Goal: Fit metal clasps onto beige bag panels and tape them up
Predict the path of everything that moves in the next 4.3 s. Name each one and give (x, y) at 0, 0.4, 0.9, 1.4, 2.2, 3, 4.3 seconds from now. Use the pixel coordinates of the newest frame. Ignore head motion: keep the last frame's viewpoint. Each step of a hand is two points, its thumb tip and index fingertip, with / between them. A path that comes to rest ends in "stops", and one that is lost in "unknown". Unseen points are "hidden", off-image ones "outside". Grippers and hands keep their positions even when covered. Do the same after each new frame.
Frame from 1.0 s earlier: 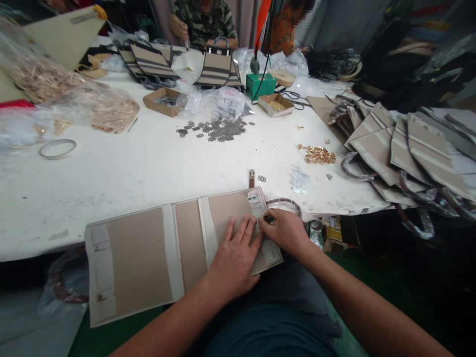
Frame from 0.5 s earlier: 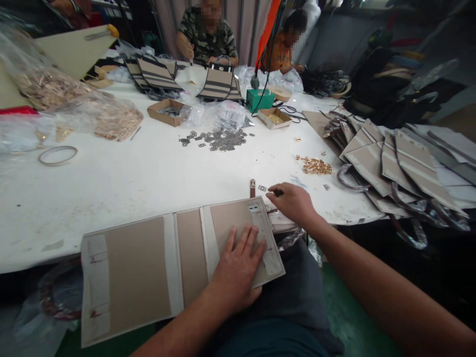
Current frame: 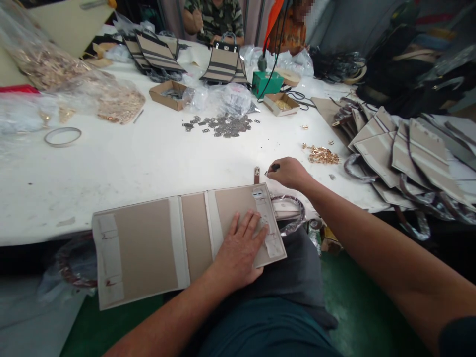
beige bag panel with handles: (192, 238) (192, 237) (192, 236) (193, 234) (194, 231) (194, 229) (197, 228)
grey metal hand tool: (274, 168) (281, 211) (277, 213) (277, 214) (276, 213) (276, 212) (280, 216)
dark slotted metal clasp plate: (266, 174) (265, 217) stops
right hand: (271, 176)/(270, 176) (269, 217)/(265, 210) (269, 218)/(265, 215) (268, 217)/(265, 214) (269, 216)/(265, 215) (269, 216)/(264, 215) (273, 219)/(267, 215)

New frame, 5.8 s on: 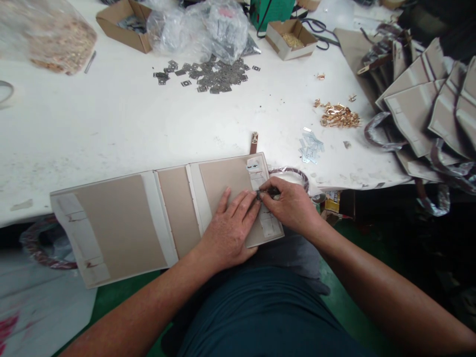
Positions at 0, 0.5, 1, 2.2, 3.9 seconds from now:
beige bag panel with handles: (174, 211) (173, 212) (174, 211) (174, 212) (173, 225)
grey metal hand tool: (273, 191) (282, 190) (277, 189) (284, 186) (266, 180)
left hand: (258, 245)/(260, 201) (260, 244)/(264, 202) (260, 244)/(263, 201) (260, 247)/(264, 201) (253, 254)/(258, 209)
right hand: (264, 194)/(260, 191) (269, 194)/(264, 190) (269, 194)/(264, 193) (278, 171)/(287, 193) (271, 149)/(273, 184)

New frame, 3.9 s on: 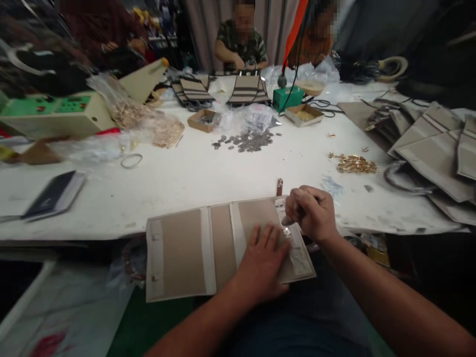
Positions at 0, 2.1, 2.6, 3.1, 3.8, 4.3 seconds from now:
beige bag panel with handles: (223, 248) hidden hidden (356, 280) (321, 245) (324, 237)
grey metal hand tool: (296, 213) hidden hidden hidden (277, 206) (282, 213)
dark slotted metal clasp plate: (287, 232) hidden hidden (276, 243) (268, 238) (271, 232)

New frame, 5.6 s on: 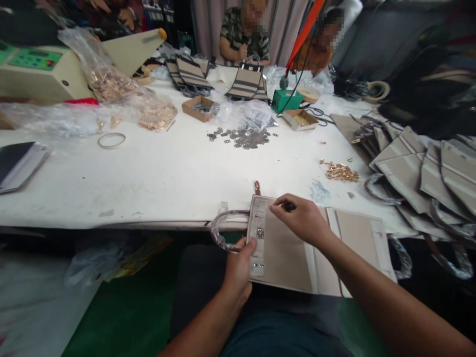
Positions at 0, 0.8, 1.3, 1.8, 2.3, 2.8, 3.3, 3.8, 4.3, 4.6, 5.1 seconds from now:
beige bag panel with handles: (320, 250) (328, 252) (328, 249) (327, 248) (320, 249) (318, 253) (314, 252) (311, 251) (310, 250) (306, 251) (304, 257)
grey metal hand tool: (288, 206) (276, 212) (276, 211) (277, 210) (274, 201) (295, 192) (314, 184) (332, 177) (323, 172) (288, 187) (269, 196)
small silver metal strip: hidden hidden hidden hidden hidden hidden hidden hidden (314, 180) (274, 194) (258, 198)
left hand: (261, 238)/(260, 236) (243, 225)/(224, 203) (261, 208)/(262, 205) (258, 205)/(259, 203) (258, 196)/(259, 192) (252, 211)/(261, 199) (253, 212)/(261, 201) (254, 212)/(261, 200) (255, 214)/(259, 201) stops
right hand: (273, 209)/(276, 213) (271, 213)/(270, 214) (271, 213)/(270, 215) (272, 212)/(272, 215) (269, 203)/(270, 207) (270, 208)/(270, 212) (268, 213)/(265, 211) (324, 180)/(321, 180) (319, 177)/(318, 178) (280, 194)/(278, 196) (265, 203)/(263, 205)

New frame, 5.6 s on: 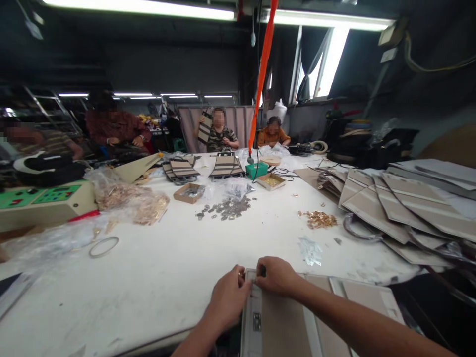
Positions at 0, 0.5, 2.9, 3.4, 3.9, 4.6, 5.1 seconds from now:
beige bag panel with handles: (321, 325) (326, 352) hidden (319, 333) (452, 216) (412, 203) (390, 196)
grey metal hand tool: (262, 270) (262, 267) (270, 221) stops
dark slotted metal clasp plate: (257, 321) (257, 321) hidden outside (384, 159) hidden hidden
left hand: (247, 281)/(246, 274) (262, 274)/(250, 285) unknown

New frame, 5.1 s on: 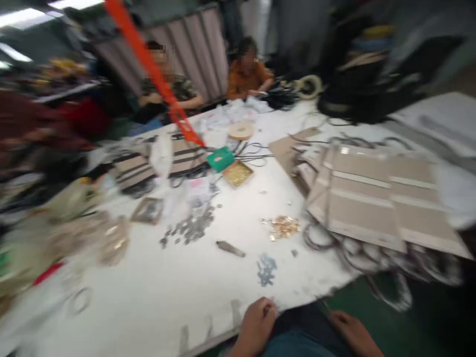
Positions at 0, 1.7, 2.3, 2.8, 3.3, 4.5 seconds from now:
right hand: (329, 314)/(326, 321) outside outside outside outside (425, 137)/(420, 139)

